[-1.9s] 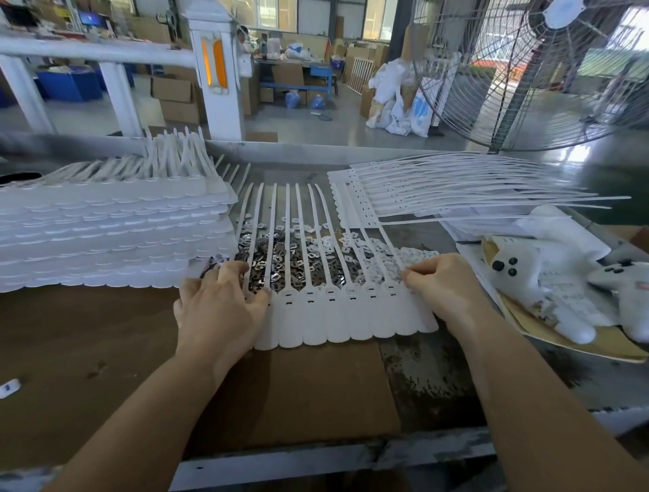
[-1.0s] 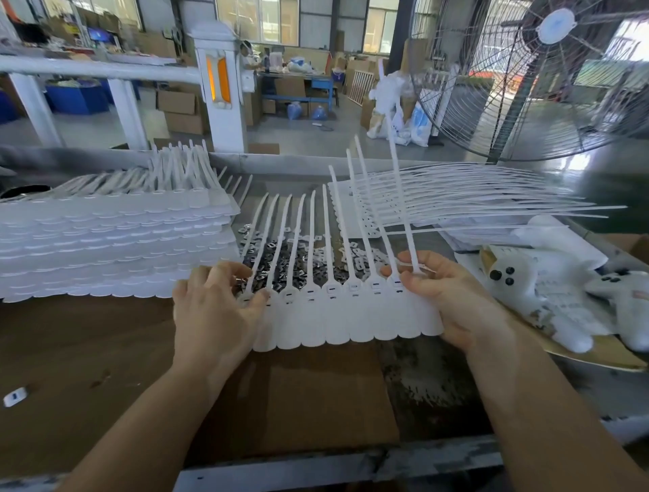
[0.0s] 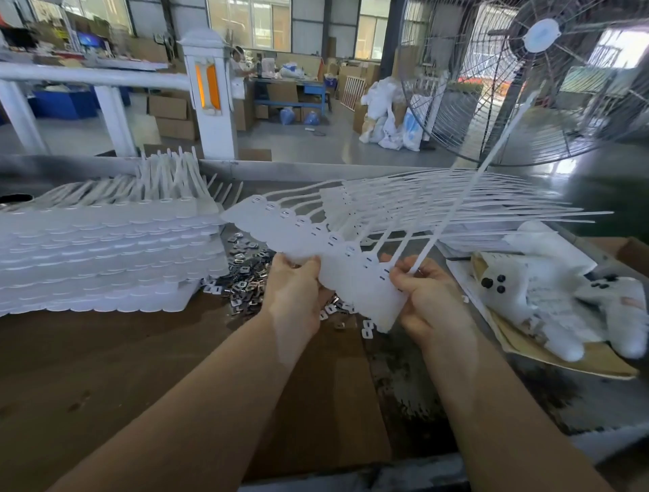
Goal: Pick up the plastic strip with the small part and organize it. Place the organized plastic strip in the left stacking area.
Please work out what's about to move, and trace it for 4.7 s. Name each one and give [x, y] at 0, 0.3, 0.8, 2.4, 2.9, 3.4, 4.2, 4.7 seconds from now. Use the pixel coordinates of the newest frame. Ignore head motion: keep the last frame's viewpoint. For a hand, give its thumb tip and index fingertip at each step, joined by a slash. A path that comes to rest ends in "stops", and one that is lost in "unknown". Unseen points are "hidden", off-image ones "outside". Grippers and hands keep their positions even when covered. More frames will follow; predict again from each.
white plastic seal strip: [327, 238] [325, 227] [315, 206] [340, 206] [340, 208] [346, 213] stops
left hand: [318, 258]/[314, 250] [310, 247]/[304, 235] [298, 225]/[297, 216] [325, 252]/[335, 240] [317, 242]/[315, 223] [206, 212]/[184, 175] [204, 202]/[200, 193] [220, 186]/[224, 188]
right hand: [384, 274]/[394, 263] [367, 264]/[377, 252] [351, 243]/[373, 202] [355, 226]/[370, 212] unknown

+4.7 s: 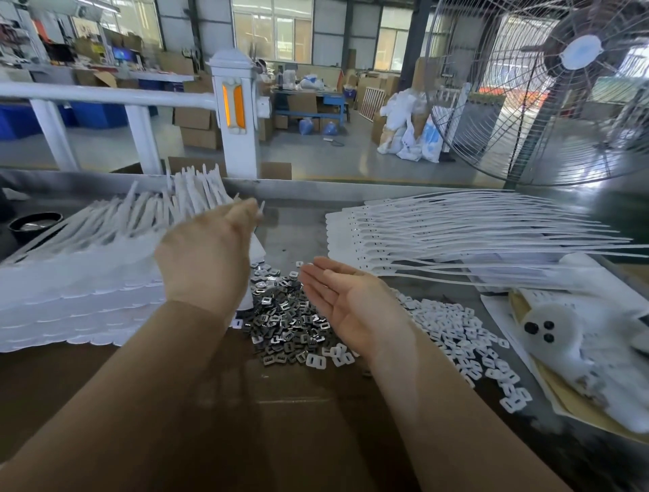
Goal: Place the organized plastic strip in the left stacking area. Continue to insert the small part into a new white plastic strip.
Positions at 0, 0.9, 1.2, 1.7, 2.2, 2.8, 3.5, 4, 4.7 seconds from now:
white plastic seal strip: [127, 241] [144, 286] [177, 284] [214, 252] [341, 271] [357, 310] [352, 315] [341, 321] [342, 323]
left hand: [246, 220]/[249, 221] [279, 312]/[290, 282] [250, 310]/[270, 247] [219, 296]/[253, 227] [304, 303]/[348, 248] [315, 336]/[356, 289] [283, 307]/[295, 302] [254, 310]/[265, 296] [275, 300]/[279, 292]
right hand: [317, 275]/[308, 263] [280, 282]/[278, 268] [302, 249]/[295, 241] [329, 254]/[329, 248] [446, 282]/[438, 276] [443, 322]/[439, 300] [356, 317]/[339, 303] [364, 322]/[346, 315] [362, 317]/[346, 318]

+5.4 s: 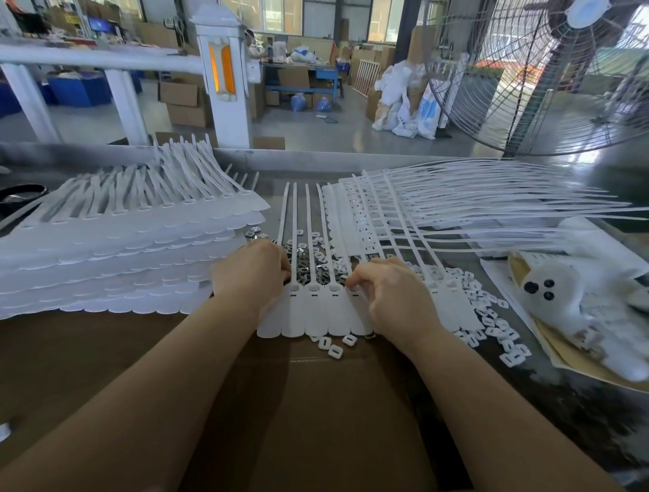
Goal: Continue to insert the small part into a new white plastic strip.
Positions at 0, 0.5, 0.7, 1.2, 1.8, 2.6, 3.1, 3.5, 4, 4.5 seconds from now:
left hand: [282, 264]/[287, 267] [285, 269]/[290, 271] [285, 265]/[288, 265] [268, 268]/[277, 274] [275, 279]/[280, 286] [279, 261]/[288, 263] [283, 253]/[288, 259] [282, 254]/[288, 254] [299, 250]/[308, 247] [304, 257]/[307, 258]

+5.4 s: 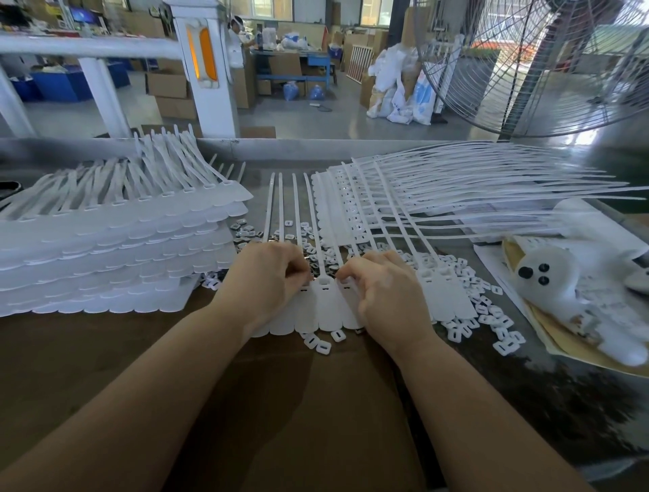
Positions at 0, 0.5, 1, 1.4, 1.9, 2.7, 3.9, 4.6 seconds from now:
left hand: [308, 268]/[312, 266] [293, 266]/[302, 264] [287, 272]/[285, 264] [286, 277]/[284, 262] [283, 282]/[281, 265] [271, 270]/[292, 280] [251, 270]/[284, 279] [287, 259]/[297, 259]

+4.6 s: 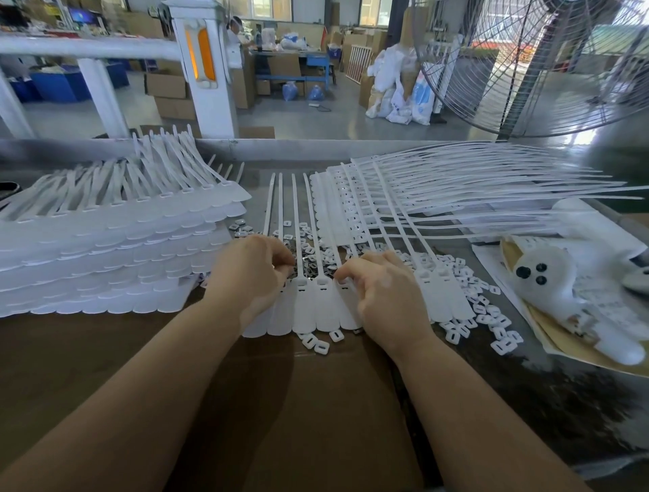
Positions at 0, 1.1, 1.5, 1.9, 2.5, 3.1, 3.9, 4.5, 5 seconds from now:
left hand: [285, 260]/[296, 259] [301, 270]/[307, 276] [308, 277]/[308, 277] [303, 259]/[311, 257] [309, 255]/[319, 260] [318, 262]/[326, 262] [328, 275]/[325, 273] [308, 271]/[319, 269] [309, 275]/[316, 272]

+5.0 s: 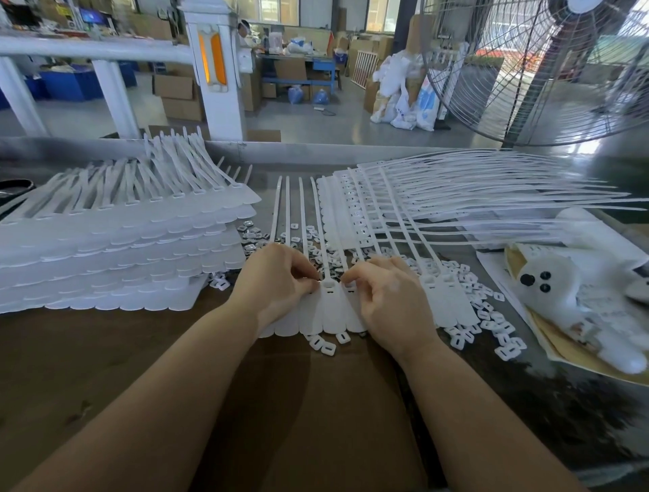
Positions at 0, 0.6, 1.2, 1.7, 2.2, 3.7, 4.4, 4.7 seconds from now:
small metal clip: hidden hidden hidden hidden hidden [336, 257] [348, 269] [348, 269]
left hand: [317, 278]/[324, 275] [328, 271]/[335, 274] [333, 277]/[336, 275] [324, 274]/[335, 272] [335, 280]/[337, 274] [324, 285]/[320, 277] stops
right hand: [361, 279]/[345, 280] [360, 278]/[345, 280] [360, 279]/[345, 281] [360, 279]/[345, 281] [360, 278]/[345, 280] [341, 252]/[337, 256] [349, 266]/[341, 265] [347, 270]/[340, 261]

